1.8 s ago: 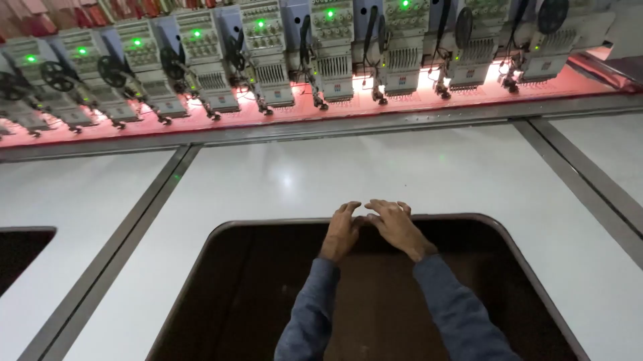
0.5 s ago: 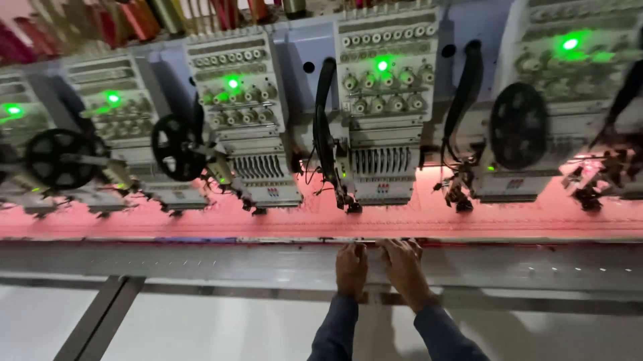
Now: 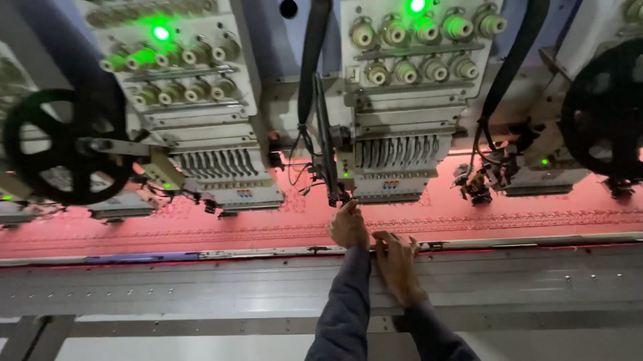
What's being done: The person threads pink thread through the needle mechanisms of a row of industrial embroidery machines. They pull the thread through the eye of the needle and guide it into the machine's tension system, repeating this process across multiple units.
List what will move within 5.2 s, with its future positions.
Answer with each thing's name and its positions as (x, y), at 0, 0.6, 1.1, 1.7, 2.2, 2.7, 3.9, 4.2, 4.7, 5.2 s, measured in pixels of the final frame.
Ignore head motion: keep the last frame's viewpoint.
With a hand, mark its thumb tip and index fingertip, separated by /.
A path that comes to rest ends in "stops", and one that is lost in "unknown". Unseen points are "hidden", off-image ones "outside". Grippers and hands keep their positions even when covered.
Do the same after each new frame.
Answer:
left hand: (355, 209)/(356, 205) (358, 207)/(354, 201) (366, 217)/(368, 216) (376, 223)/(376, 220) (490, 226)/(485, 225) (467, 246)/(467, 245) (486, 223)/(483, 224) (485, 201)/(483, 200) (497, 193)/(495, 189) (494, 197)/(491, 194)
right hand: (379, 242)/(373, 236) (379, 243)/(374, 240) (381, 246)/(377, 243) (393, 255)/(388, 250) (511, 253)/(503, 245) (489, 262)/(486, 259) (519, 235)/(513, 229) (563, 225)/(557, 218) (563, 221)/(559, 222) (527, 213)/(522, 212)

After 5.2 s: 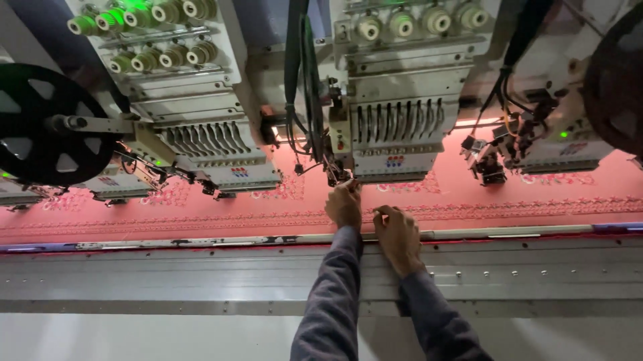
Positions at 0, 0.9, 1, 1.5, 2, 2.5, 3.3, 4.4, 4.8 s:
left hand: (358, 187)/(355, 182) (340, 184)/(336, 177) (339, 182)/(336, 175) (342, 185)/(343, 182) (336, 175)/(334, 170) (339, 174)/(336, 169) (342, 183)/(338, 178) (363, 208)/(360, 210) (358, 212)/(360, 213)
right hand: (378, 214)/(375, 212) (359, 205)/(357, 204) (357, 206)/(357, 204) (362, 199)/(362, 199) (363, 199)/(362, 200) (360, 202)/(360, 202) (357, 215)/(360, 214) (370, 222)/(367, 220) (370, 223)/(368, 222)

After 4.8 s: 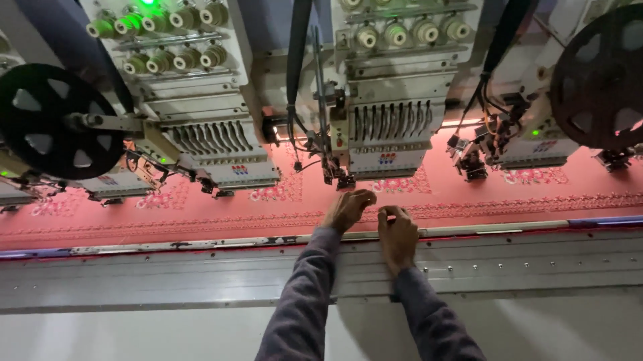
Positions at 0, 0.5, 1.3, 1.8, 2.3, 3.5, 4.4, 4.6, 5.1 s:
thin pink thread: hidden hidden hidden hidden hidden (611, 148) (636, 174) stops
left hand: (372, 201)/(373, 202) (349, 246)/(359, 225) (341, 207)/(346, 207) (404, 211)/(406, 210) (532, 211)/(530, 204) (613, 178)/(606, 181) (612, 171)/(612, 175) (630, 169)/(627, 170) (636, 174)/outside
right hand: (384, 211)/(381, 210) (334, 199)/(334, 199) (335, 177)/(340, 182) (439, 208)/(433, 205) (559, 228)/(552, 221) (612, 151)/(613, 152) (642, 175)/(635, 174) outside/(635, 179) (638, 179)/(628, 179)

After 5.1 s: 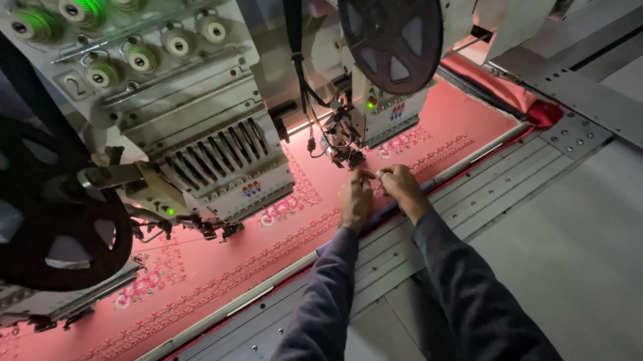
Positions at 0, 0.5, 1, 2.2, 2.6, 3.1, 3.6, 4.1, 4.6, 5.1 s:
thin pink thread: (373, 174) (370, 152) (365, 149) (369, 155) (364, 181) (377, 167) (369, 144) (375, 147) (372, 149) (379, 187)
left hand: (365, 178)/(374, 176) (365, 177)/(374, 175) (365, 178)/(373, 175) (358, 178)/(367, 177) (352, 177)/(360, 174) (392, 190)/(394, 191) (380, 183)/(385, 182) (379, 186)/(382, 185) (377, 186)/(382, 186) (376, 182)/(378, 181)
right hand: (378, 176)/(376, 175) (373, 152)/(374, 152) (370, 145)/(378, 152) (369, 158)/(372, 155) (377, 186)/(367, 183) (381, 161)/(377, 169) (381, 139)/(384, 142) (379, 146)/(382, 147) (375, 150)/(382, 153) (391, 192)/(379, 189)

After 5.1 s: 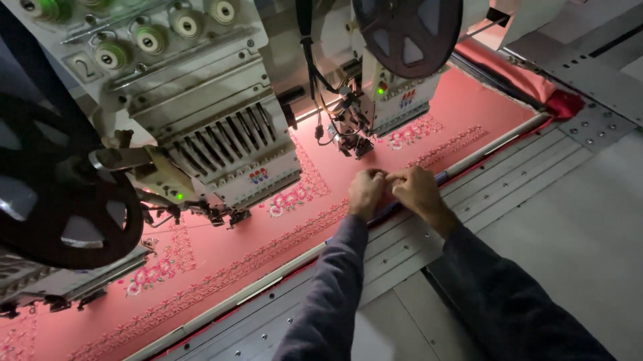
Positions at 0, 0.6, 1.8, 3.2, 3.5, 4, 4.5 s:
thin pink thread: (385, 178) (384, 151) (379, 132) hidden hidden hidden hidden
left hand: (382, 173)/(384, 172) (392, 184)/(402, 184) (386, 177)/(397, 179) (359, 197)/(369, 192) (364, 221)/(369, 223) (241, 250)/(239, 266) (141, 319)/(138, 329)
right hand: (397, 183)/(385, 180) (391, 150)/(387, 156) (391, 131)/(386, 123) (364, 197)/(374, 213) (363, 205)/(373, 219) (281, 267)/(271, 256) (169, 265)/(155, 246)

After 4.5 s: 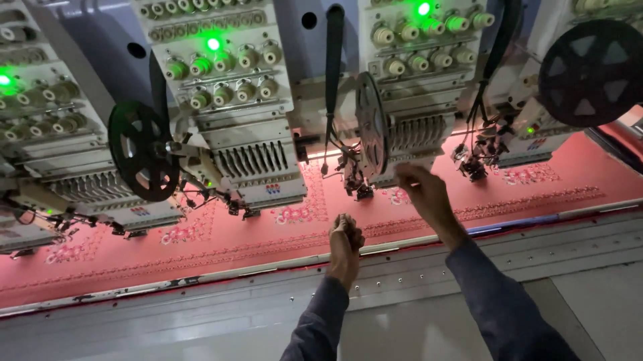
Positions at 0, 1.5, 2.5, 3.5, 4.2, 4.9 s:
left hand: (344, 216)/(346, 219) (343, 220)/(349, 226) (363, 194)/(365, 190) stops
right hand: (397, 182)/(394, 168) (379, 155)/(380, 152) (371, 193)/(370, 189) (367, 196)/(364, 185) stops

